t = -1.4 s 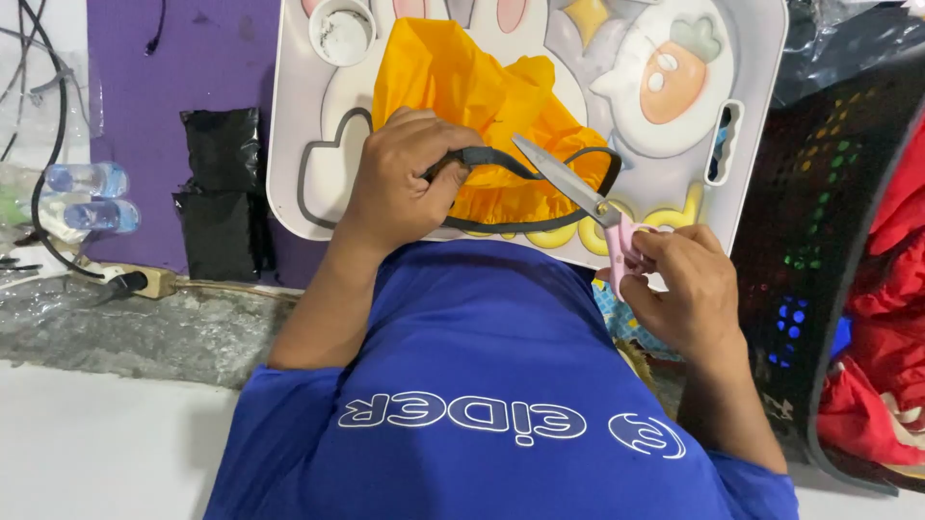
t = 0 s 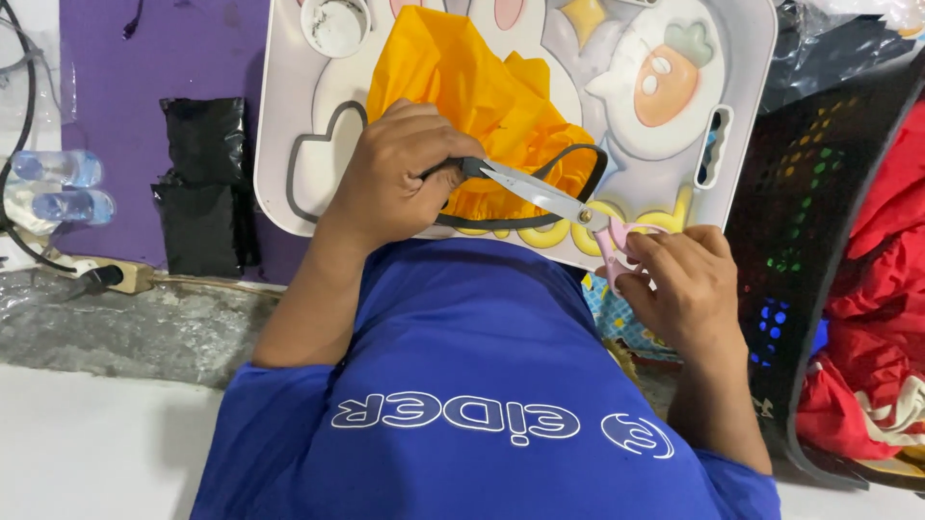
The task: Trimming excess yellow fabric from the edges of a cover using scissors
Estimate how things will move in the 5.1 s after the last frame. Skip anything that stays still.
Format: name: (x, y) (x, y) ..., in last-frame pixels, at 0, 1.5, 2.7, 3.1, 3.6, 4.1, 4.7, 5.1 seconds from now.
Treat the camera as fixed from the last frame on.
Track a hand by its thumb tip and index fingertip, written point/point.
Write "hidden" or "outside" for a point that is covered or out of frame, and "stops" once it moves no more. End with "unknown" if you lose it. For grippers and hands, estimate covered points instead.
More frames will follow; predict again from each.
pink-handled scissors: (585, 215) (591, 213) (590, 218) (574, 220) (567, 229) (569, 227) (595, 220) (564, 227)
yellow fabric cover with black trim: (480, 121) (471, 125) (471, 131) (476, 140) (476, 145) stops
left hand: (468, 156)/(484, 161) (455, 165)/(477, 160) (465, 156)/(465, 156) (477, 174)/(478, 177) (479, 189)/(481, 192) (472, 192)/(474, 200) (462, 193)/(475, 194) (466, 197)/(475, 192)
right hand: (622, 260)/(626, 244) (604, 258)/(630, 250) (588, 273)/(614, 260) (612, 262)/(609, 246) (611, 265)/(610, 249) (605, 267)/(612, 249) (618, 260)/(614, 248) (589, 267)/(596, 248)

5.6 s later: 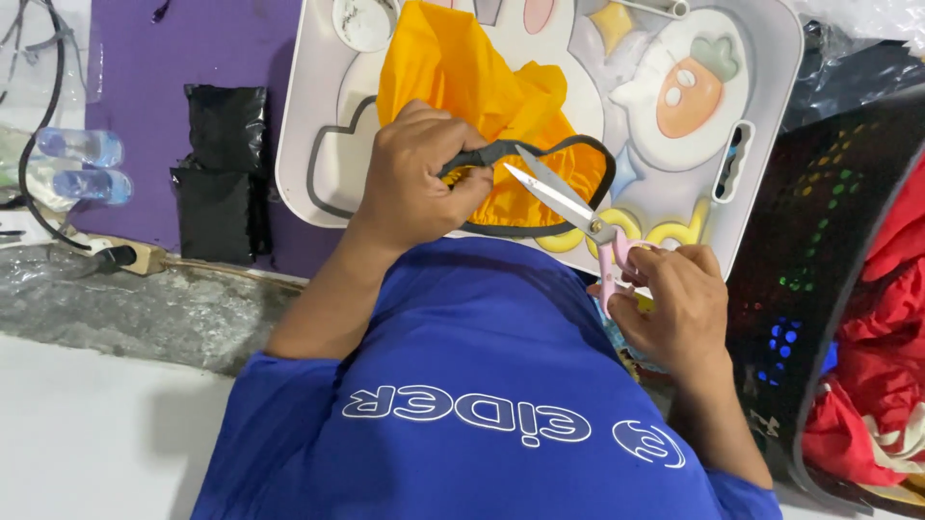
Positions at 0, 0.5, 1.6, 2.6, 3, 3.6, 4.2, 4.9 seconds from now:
pink-handled scissors: (597, 227) (580, 225) (598, 218) (607, 196) (611, 197) (605, 209) (595, 210) (592, 213)
yellow fabric cover with black trim: (488, 123) (481, 111) (495, 135) (506, 122) (510, 132) (512, 130) (504, 129) (499, 131)
left hand: (483, 165)/(479, 163) (469, 161)/(481, 150) (482, 161)/(477, 166) (486, 117)/(478, 113) (487, 120)/(489, 104) (499, 139)/(506, 131) (492, 139)/(501, 132) (486, 142)/(494, 139)
right hand: (626, 283)/(626, 260) (609, 269)/(619, 256) (643, 265)/(637, 248) (632, 254)/(640, 241) (636, 250)/(648, 242) (630, 261)/(638, 240) (632, 261)/(633, 247) (621, 255)/(630, 246)

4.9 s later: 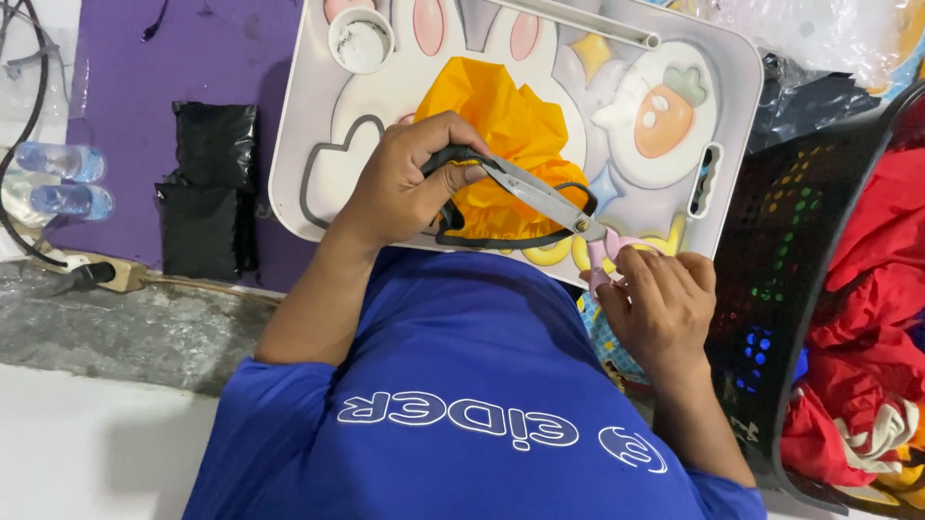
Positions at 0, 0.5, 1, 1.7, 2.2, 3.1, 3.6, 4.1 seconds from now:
pink-handled scissors: (582, 225) (602, 227) (577, 228) (599, 223) (575, 228) stops
yellow fabric cover with black trim: (499, 147) (492, 144) (487, 145) (486, 145) (487, 143) (488, 148) (484, 144) (477, 141)
right hand: (610, 265)/(619, 256) (634, 281)/(629, 264) (606, 278)/(607, 266) (620, 283)/(619, 267) (609, 279)/(605, 266) (613, 270)/(610, 265) (606, 279)/(606, 262) (616, 279)/(610, 264)

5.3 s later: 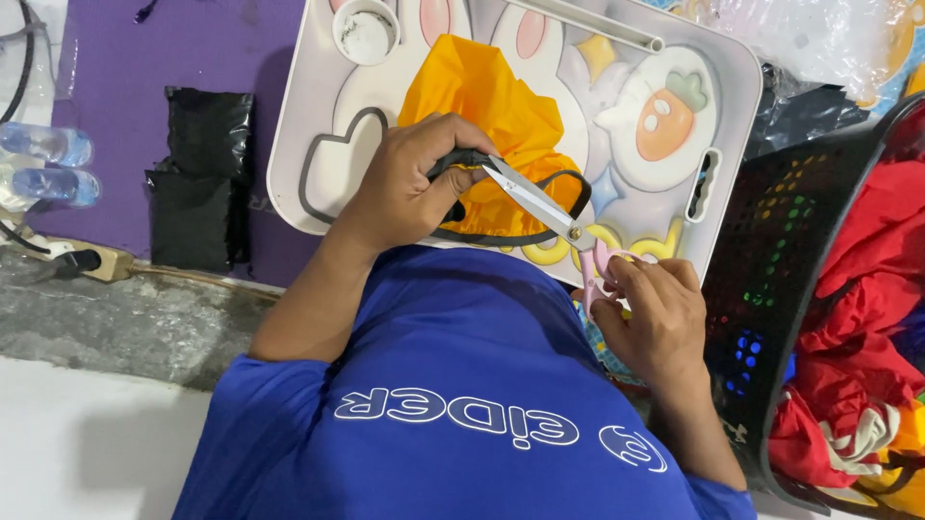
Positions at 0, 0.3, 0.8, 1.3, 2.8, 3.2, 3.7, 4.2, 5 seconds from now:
pink-handled scissors: (574, 234) (574, 237) (571, 236) (578, 233) (573, 235) (570, 234) (634, 205) (591, 216) (578, 216)
yellow fabric cover with black trim: (487, 136) (486, 138) (485, 140) (485, 141) (490, 144) (490, 145) (484, 142) (480, 113) (479, 115)
left hand: (483, 160)/(498, 153) (482, 159)/(498, 152) (485, 161)/(494, 156) (485, 161)/(494, 156) (493, 182)/(501, 173) (492, 181)/(503, 170) (472, 142)/(469, 109) (480, 142)/(473, 104) (486, 149)/(477, 114)
right hand: (604, 288)/(608, 270) (600, 291)/(606, 273) (597, 289)/(601, 272) (599, 294)/(601, 271) (599, 286)/(606, 264) (596, 287)/(601, 266) (604, 277)/(631, 255) (578, 281)/(602, 266) (609, 274)/(604, 254)

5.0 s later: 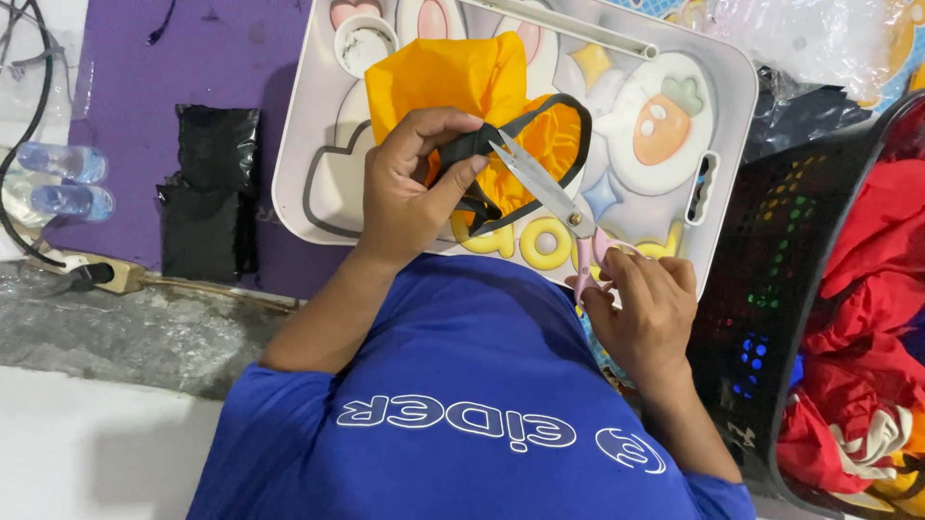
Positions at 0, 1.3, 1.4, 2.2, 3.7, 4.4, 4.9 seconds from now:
pink-handled scissors: (575, 220) (588, 219) (589, 220) (630, 206) (577, 205) stops
yellow fabric cover with black trim: (474, 123) (482, 127) (483, 127) (489, 129) (486, 116) stops
left hand: (481, 156)/(472, 123) (486, 157)/(494, 126) (483, 155)/(494, 126) (464, 132)/(471, 92) (491, 141)/(472, 123) (505, 142)/(486, 124) (503, 145)/(483, 128)
right hand: (608, 276)/(602, 256) (614, 273)/(625, 257) (624, 271)/(628, 258) (621, 275)/(648, 256) (592, 257)/(605, 251) (611, 254)/(610, 237) (599, 259)/(603, 245)

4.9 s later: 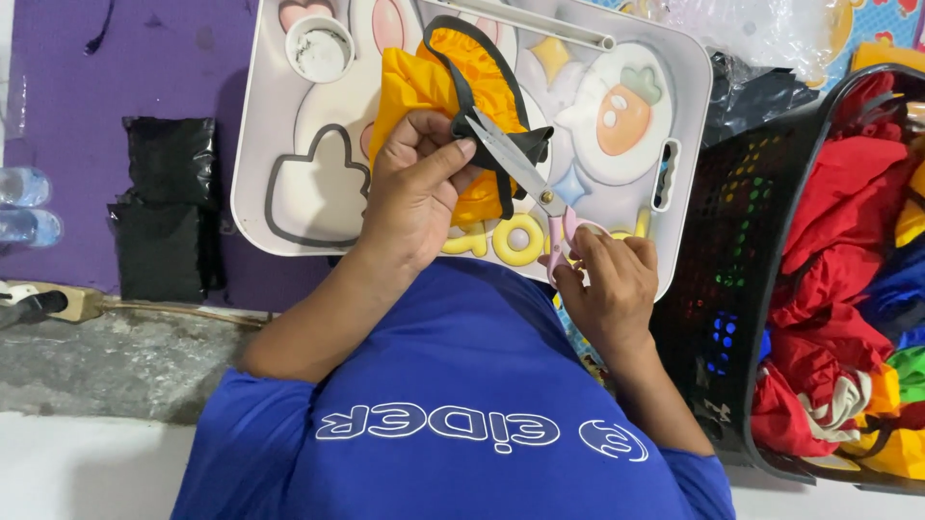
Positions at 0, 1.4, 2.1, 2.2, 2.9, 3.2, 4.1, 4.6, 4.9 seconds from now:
pink-handled scissors: (548, 196) (563, 199) (549, 196) (549, 196) (574, 191) (565, 197) (572, 194) (572, 194) (565, 199)
left hand: (468, 145)/(447, 128) (469, 145)/(447, 129) (472, 149)/(452, 130) (472, 149)/(452, 131) (470, 148)/(450, 131) (469, 150)/(448, 132) (463, 136)/(448, 118) (465, 138)/(450, 113) (475, 140)/(461, 107)

